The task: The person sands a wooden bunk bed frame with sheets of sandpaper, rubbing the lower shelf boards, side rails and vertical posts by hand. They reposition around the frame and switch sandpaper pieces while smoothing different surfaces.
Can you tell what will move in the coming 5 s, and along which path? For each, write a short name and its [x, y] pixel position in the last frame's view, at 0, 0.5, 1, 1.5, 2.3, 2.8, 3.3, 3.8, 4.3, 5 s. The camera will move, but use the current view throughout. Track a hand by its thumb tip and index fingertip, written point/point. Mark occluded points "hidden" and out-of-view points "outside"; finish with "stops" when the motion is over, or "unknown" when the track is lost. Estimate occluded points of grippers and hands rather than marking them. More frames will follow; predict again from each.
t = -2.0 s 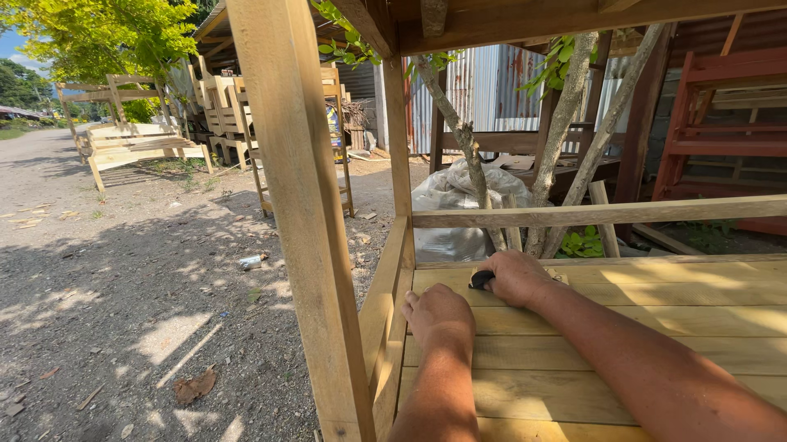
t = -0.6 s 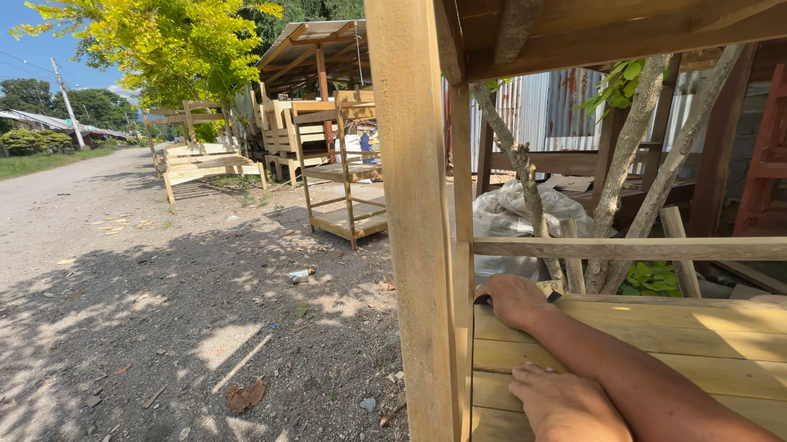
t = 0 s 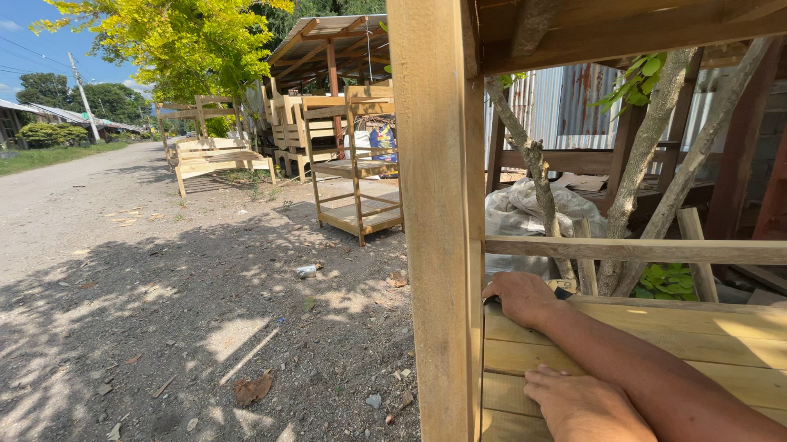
tan and black sandpaper sheet: [526, 291] [523, 300] [526, 304] outside outside [707, 336] [761, 347] [772, 341] outside [633, 330]
right hand: [499, 295]/[481, 303] [503, 309]/[484, 315] [501, 313]/[487, 313] [748, 323]/[746, 315] outside [716, 365]/[689, 340] [745, 362]/[728, 346] [773, 359]/[755, 351] outside/[786, 357] [607, 343]/[589, 341]

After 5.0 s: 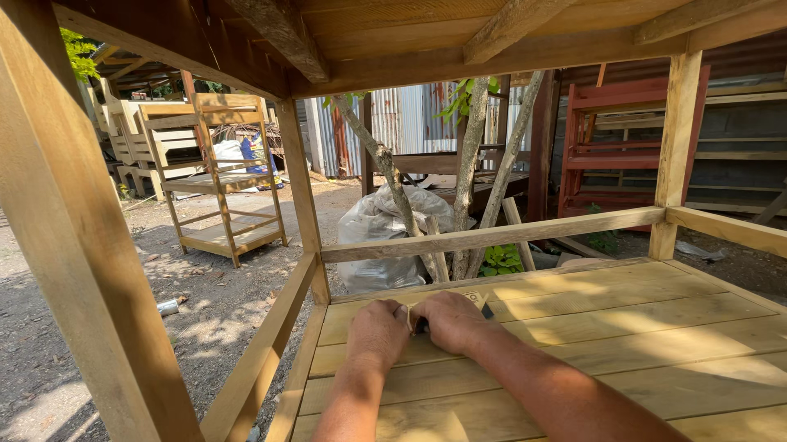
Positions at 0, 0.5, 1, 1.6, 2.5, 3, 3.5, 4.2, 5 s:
tan and black sandpaper sheet: [450, 309] [632, 293] [514, 307] [613, 296] [484, 304] [615, 297] [670, 299] [608, 301] [549, 307]
left hand: [402, 307]/[400, 311] [418, 329]/[415, 334] [418, 335]/[423, 333] [408, 340]/[418, 333] [418, 339]/[425, 335] [424, 334]/[425, 333] [426, 339]/[426, 334] [485, 350]/[455, 334] [483, 331]/[469, 314]
right hand: [432, 325]/[420, 326] [615, 304]/[601, 301] [509, 315]/[498, 315] [618, 302]/[603, 302] [496, 321]/[479, 305] [594, 308]/[586, 293] [642, 301]/[632, 297] [589, 314]/[583, 300] [558, 319]/[550, 307]

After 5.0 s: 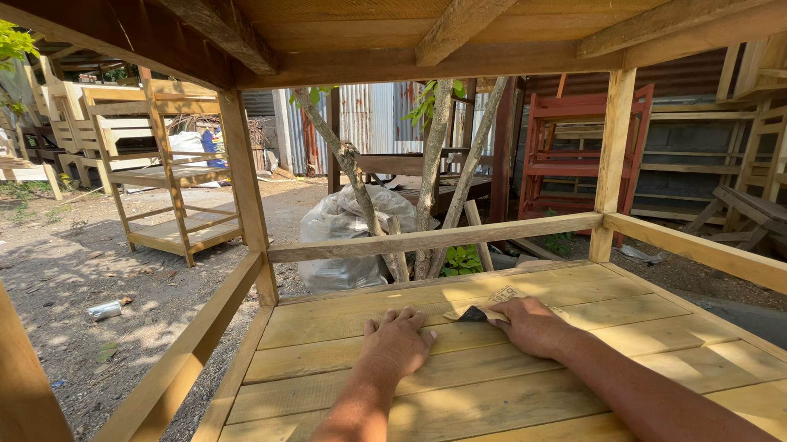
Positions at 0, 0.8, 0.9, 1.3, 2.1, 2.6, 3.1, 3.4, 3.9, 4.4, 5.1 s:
tan and black sandpaper sheet: [498, 308] [623, 298] [616, 294] [459, 302] [566, 282] [423, 296] [400, 296] [523, 285] [476, 297] [371, 310] [453, 312]
left hand: [432, 331]/[421, 315] [429, 336]/[419, 319] [428, 336]/[419, 321] [427, 336]/[419, 322] [426, 337]/[420, 326] [413, 332]/[383, 311] [383, 332]/[355, 316] [377, 330]/[352, 315] [360, 335]/[349, 331] [310, 339]/[305, 339] [351, 337]/[345, 332]
right hand: [505, 319]/[499, 308] [585, 297]/[586, 292] [594, 298]/[597, 288] [478, 313]/[471, 301] [548, 284]/[544, 279] [428, 309]/[418, 295] [396, 307]/[391, 293] [499, 289]/[489, 277] [474, 302]/[464, 292] [374, 327]/[358, 312] [458, 337]/[444, 316]

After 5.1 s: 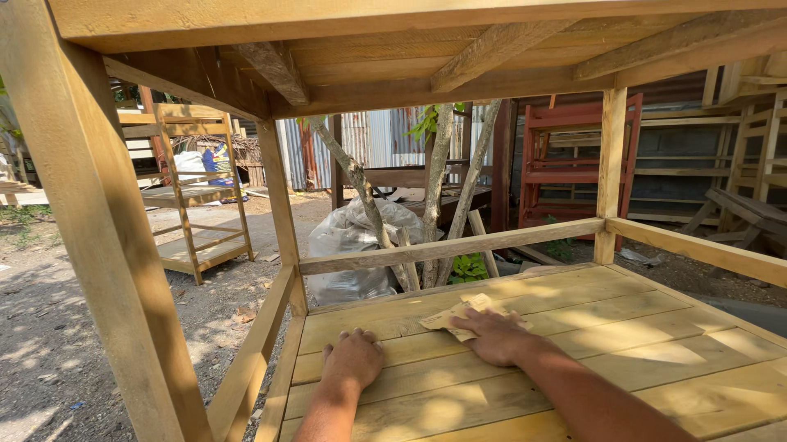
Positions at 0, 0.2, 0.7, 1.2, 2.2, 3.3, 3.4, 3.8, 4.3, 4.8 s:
tan and black sandpaper sheet: [470, 317] [510, 314] [489, 329] [611, 322] [715, 340] [574, 372] [626, 358] [510, 381] [544, 363] [571, 337]
left hand: [376, 343]/[369, 340] [391, 344]/[382, 337] [411, 349]/[402, 334] [399, 348]/[390, 326] [451, 371]/[425, 347] [414, 371]/[400, 350] [416, 371]/[400, 349] [412, 371]/[396, 347] [410, 370]/[395, 349] [496, 383]/[460, 335]
right hand: [476, 340]/[461, 321] [511, 331]/[503, 316] [495, 352]/[484, 331] [606, 350]/[591, 323] [697, 355]/[677, 334] [586, 406]/[557, 376] [616, 379]/[597, 353] [526, 418]/[500, 389] [559, 388]/[551, 365] [590, 355]/[591, 357]

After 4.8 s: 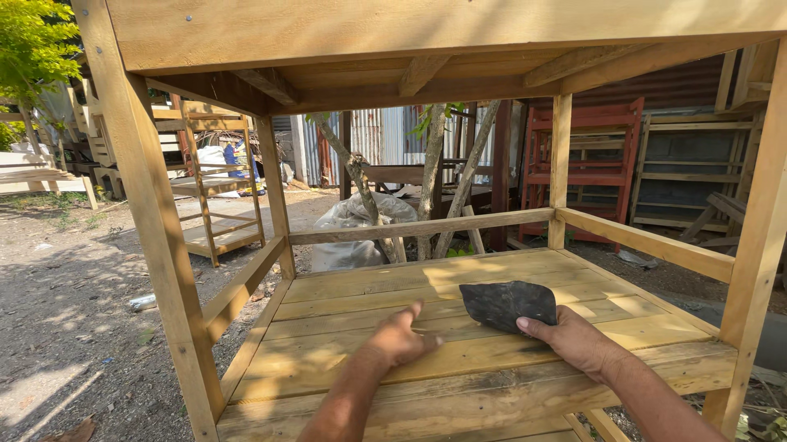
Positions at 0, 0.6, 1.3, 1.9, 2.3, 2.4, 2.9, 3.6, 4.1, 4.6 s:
tan and black sandpaper sheet: [508, 306] [417, 327] [292, 347] [280, 353] [358, 351] [271, 354] [314, 349] [284, 356] [287, 347] [346, 337]
left hand: [438, 337]/[416, 301] [421, 337]/[415, 332] [338, 338]/[328, 346] [328, 345]/[319, 354] [384, 359]/[381, 356] [317, 354]/[315, 357] [341, 361]/[338, 344] [309, 370]/[313, 359] [320, 354]/[319, 347] [374, 347]/[370, 339]
right hand: [518, 319]/[526, 324] [538, 293]/[524, 292] [504, 321]/[501, 306] [505, 318]/[501, 304] [507, 317]/[503, 305] [506, 316]/[502, 304] [509, 317]/[505, 304] [510, 318]/[507, 305] [513, 318]/[510, 306] [544, 318]/[540, 304]

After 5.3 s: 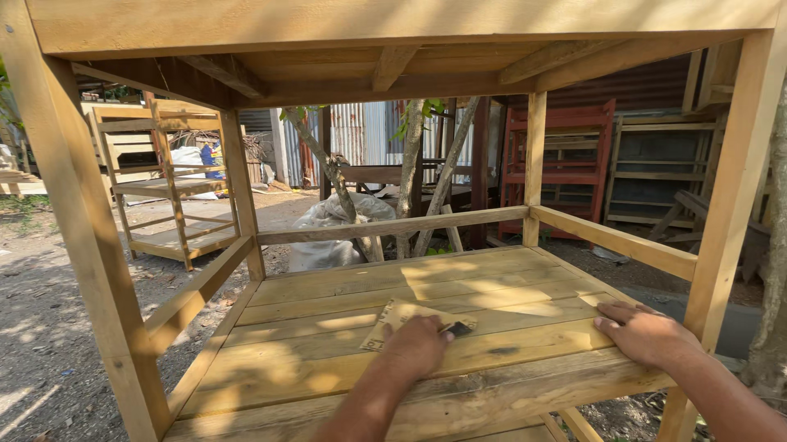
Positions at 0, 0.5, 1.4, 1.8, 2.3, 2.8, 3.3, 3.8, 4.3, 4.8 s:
tan and black sandpaper sheet: [414, 325] [537, 331] [586, 316] [580, 315] [561, 309] [595, 315] [590, 316] [553, 305] stops
left hand: [448, 333]/[440, 336] [584, 347]/[568, 333] [640, 334]/[631, 329] [635, 339]/[632, 338] [621, 338]/[617, 340] [654, 336]/[664, 335] [691, 349]/[678, 332] [664, 340]/[663, 334] [678, 338]/[653, 338] [663, 336]/[650, 339]
right hand: [596, 319]/[599, 305] [617, 317]/[616, 315] [676, 238]/[727, 197] [680, 239]/[731, 198] stops

